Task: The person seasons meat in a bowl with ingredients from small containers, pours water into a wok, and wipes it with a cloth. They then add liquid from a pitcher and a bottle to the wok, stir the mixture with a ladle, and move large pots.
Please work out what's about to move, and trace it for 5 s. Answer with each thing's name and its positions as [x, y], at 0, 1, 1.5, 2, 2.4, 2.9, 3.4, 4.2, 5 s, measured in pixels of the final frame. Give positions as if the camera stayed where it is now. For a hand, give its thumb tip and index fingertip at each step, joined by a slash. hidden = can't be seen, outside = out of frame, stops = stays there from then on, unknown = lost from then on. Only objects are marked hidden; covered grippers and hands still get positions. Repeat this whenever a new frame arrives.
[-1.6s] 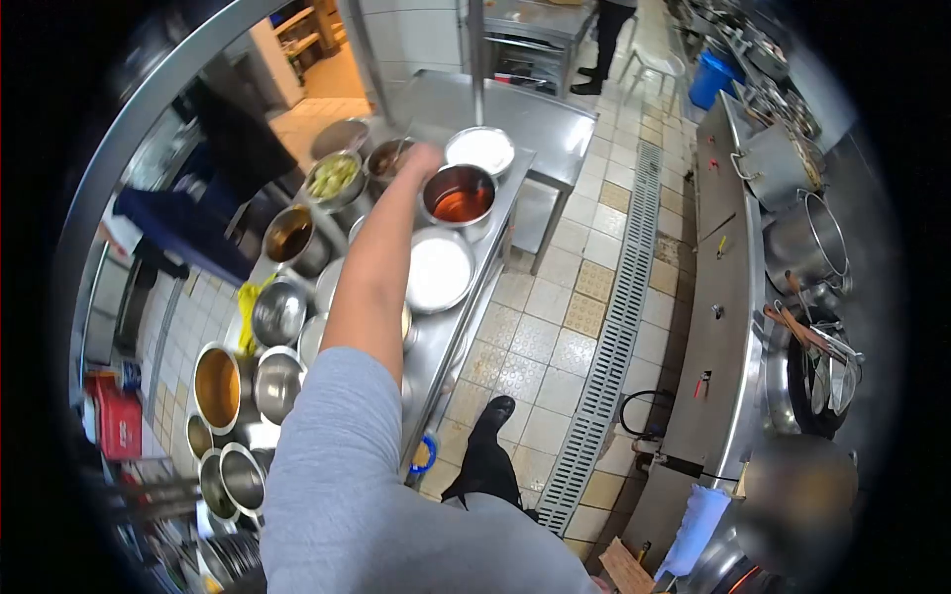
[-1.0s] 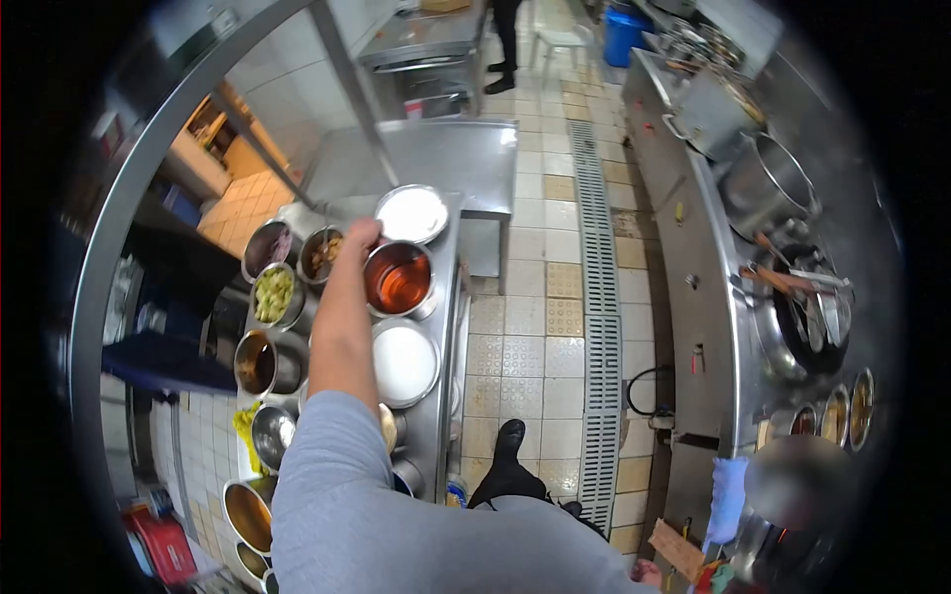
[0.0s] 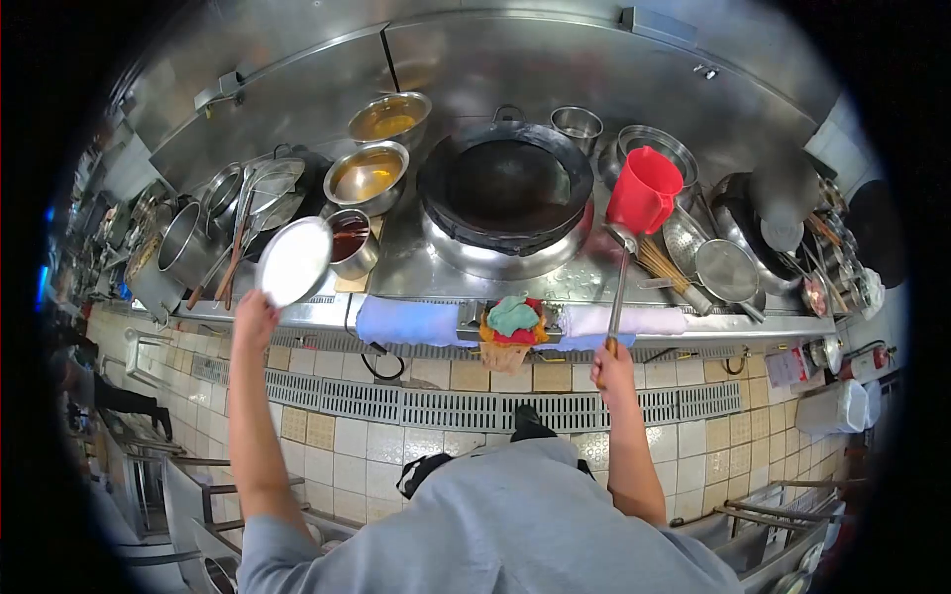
small steel bowl: [294, 261] [486, 142] [511, 139] [467, 147] [451, 146] [512, 156] [497, 151] [484, 155] [497, 134]
long steel ladle with wooden handle: [620, 290] [688, 287] [686, 281] [604, 177] [551, 173] [529, 124] [562, 146] [515, 182] [546, 145]
left hand: [263, 288]/[265, 286] [488, 132]/[485, 130] [512, 144]/[515, 141] [448, 125]/[441, 131] [433, 135]/[431, 142] [484, 138]/[486, 143] [487, 137]/[485, 142] [464, 154]/[463, 161] [476, 130]/[479, 125]
right hand: [599, 345]/[603, 344] [659, 411]/[669, 389] [670, 403]/[675, 383] [623, 251]/[632, 231] [574, 200]/[571, 203] [551, 139]/[547, 147] [573, 208]/[578, 193] [551, 204]/[527, 205] [558, 217]/[564, 197]

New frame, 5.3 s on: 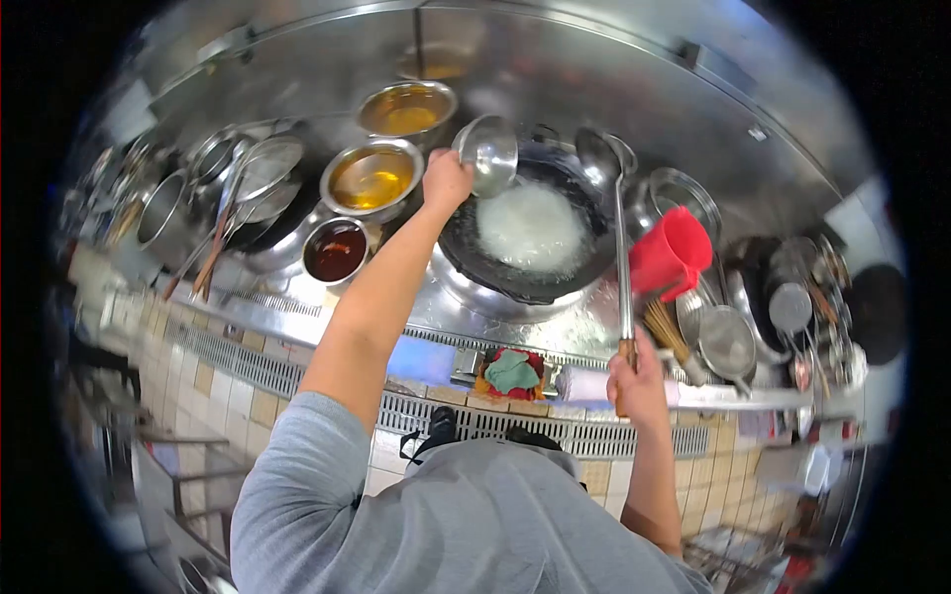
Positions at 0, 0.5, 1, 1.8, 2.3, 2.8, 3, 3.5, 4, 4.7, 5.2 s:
small steel bowl: [487, 154] [577, 566] outside hidden hidden hidden hidden hidden hidden hidden hidden

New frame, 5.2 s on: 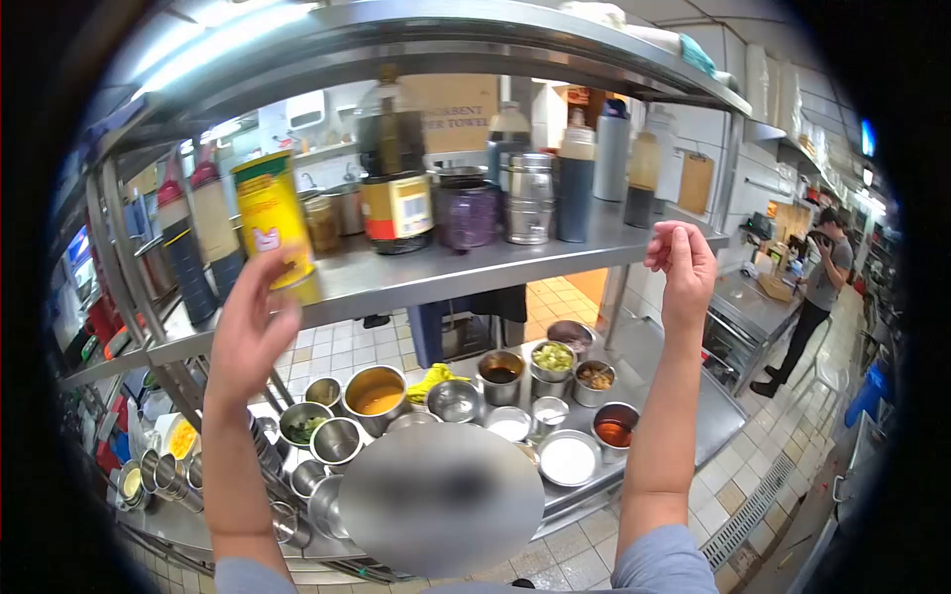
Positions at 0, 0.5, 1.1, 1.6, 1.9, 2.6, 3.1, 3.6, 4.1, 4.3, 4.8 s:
left hand: [294, 309]/[287, 245] [423, 157]/[362, 126] outside outside outside unknown
right hand: [676, 225]/[656, 228] [682, 237]/[678, 227] [587, 164]/[599, 139] [514, 347]/[542, 288] [327, 529]/[340, 459] unknown

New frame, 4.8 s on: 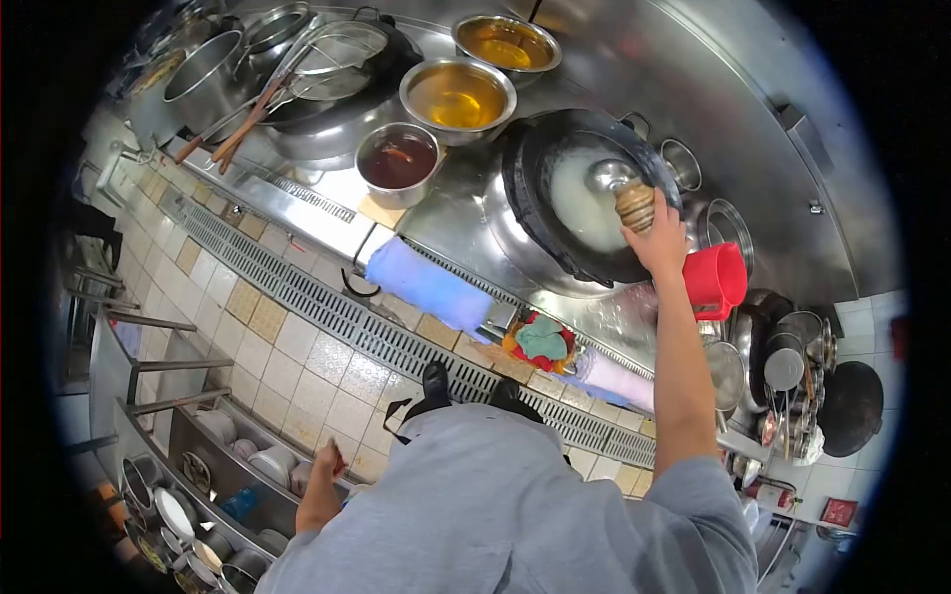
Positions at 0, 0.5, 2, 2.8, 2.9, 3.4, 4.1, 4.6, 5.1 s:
long steel ladle with wooden handle: [606, 178] [606, 178] [606, 178] [606, 178] [606, 178] [637, 243] [641, 257] [661, 276] [676, 229]
clear jar of brown seasoning: [636, 206] [628, 203] [144, 533] hidden hidden hidden hidden hidden hidden
red jar lid: [371, 338] [318, 411] hidden hidden hidden hidden hidden hidden hidden
orange cloth: [500, 353] [500, 353] [500, 353] [500, 353] [500, 353] [500, 353] [485, 347] [487, 371] [477, 389]
left hand: [330, 426]/[337, 449] [302, 386]/[319, 403] unknown
right hand: [628, 230]/[657, 189] [620, 224]/[653, 186] [118, 522]/[123, 522] [116, 487]/[117, 484] [172, 412]/[168, 407] [662, 315]/[674, 310] [646, 301]/[639, 302] [703, 327]/[687, 325] [719, 298]/[711, 298]

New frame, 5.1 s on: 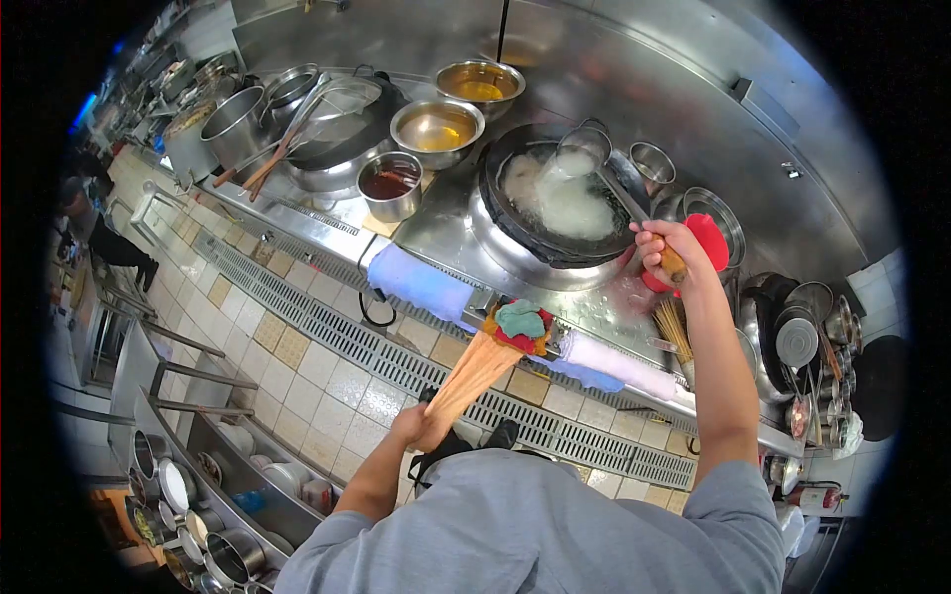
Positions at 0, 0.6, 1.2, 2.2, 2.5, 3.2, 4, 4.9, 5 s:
long steel ladle with wooden handle: [621, 193] [630, 190] [568, 229] [593, 162] [601, 151] [629, 210] [608, 293] [627, 232] [623, 240]
orange cloth: [470, 380] [489, 351] stops
left hand: [434, 414]/[425, 406] [375, 439]/[368, 436] [353, 429]/[354, 431] [330, 389]/[332, 391] [325, 395]/[327, 397] [370, 461]/[370, 461] [406, 509]/[407, 508] [387, 497]/[388, 496] [391, 495]/[392, 495]
right hand: [645, 218]/[640, 222] [632, 239]/[641, 232] [596, 258]/[589, 260] [642, 183]/[634, 189] [621, 220]/[625, 209] [641, 266]/[644, 248] [649, 260]/[644, 265] [623, 262]/[626, 251] [619, 267]/[622, 261]

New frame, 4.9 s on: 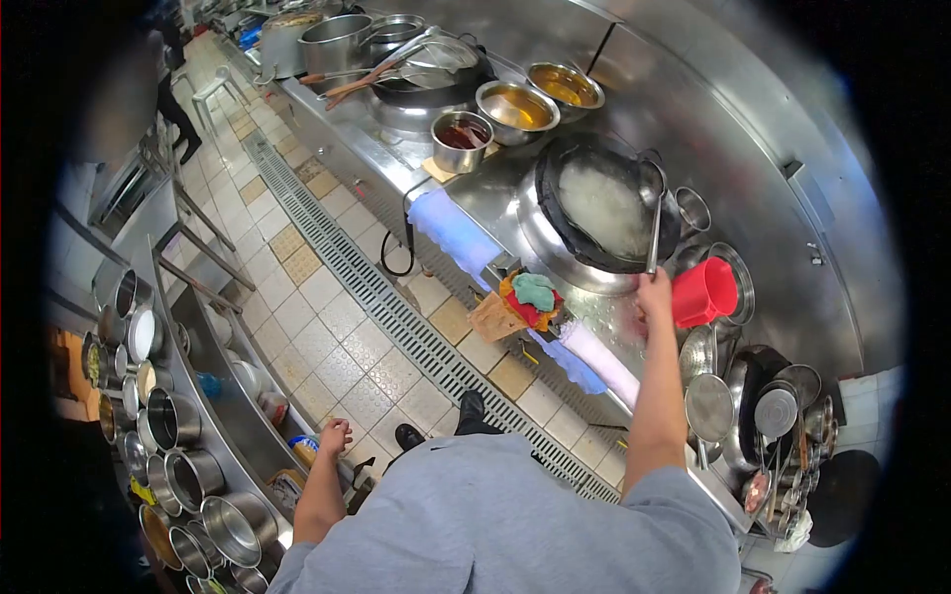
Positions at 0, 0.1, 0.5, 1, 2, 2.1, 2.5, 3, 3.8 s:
long steel ladle with wooden handle: [655, 235] [649, 240] [683, 233] [535, 267] [153, 383] [154, 385] [156, 392] [137, 401] [133, 394]
left hand: [347, 417]/[347, 418] [351, 417]/[351, 418] [361, 407]/[361, 409] [323, 383]/[326, 386] [326, 471]/[332, 472] [323, 469]/[330, 470] [314, 470]/[322, 470] [315, 476]/[322, 477] [303, 470]/[310, 471]
right hand: [642, 269]/[648, 261] [638, 272]/[642, 269] [681, 278]/[688, 261] [552, 215]/[514, 232] [173, 353]/[173, 349] [172, 354]/[170, 349] [170, 363]/[166, 358] [132, 356]/[141, 364] [146, 352]/[147, 365]

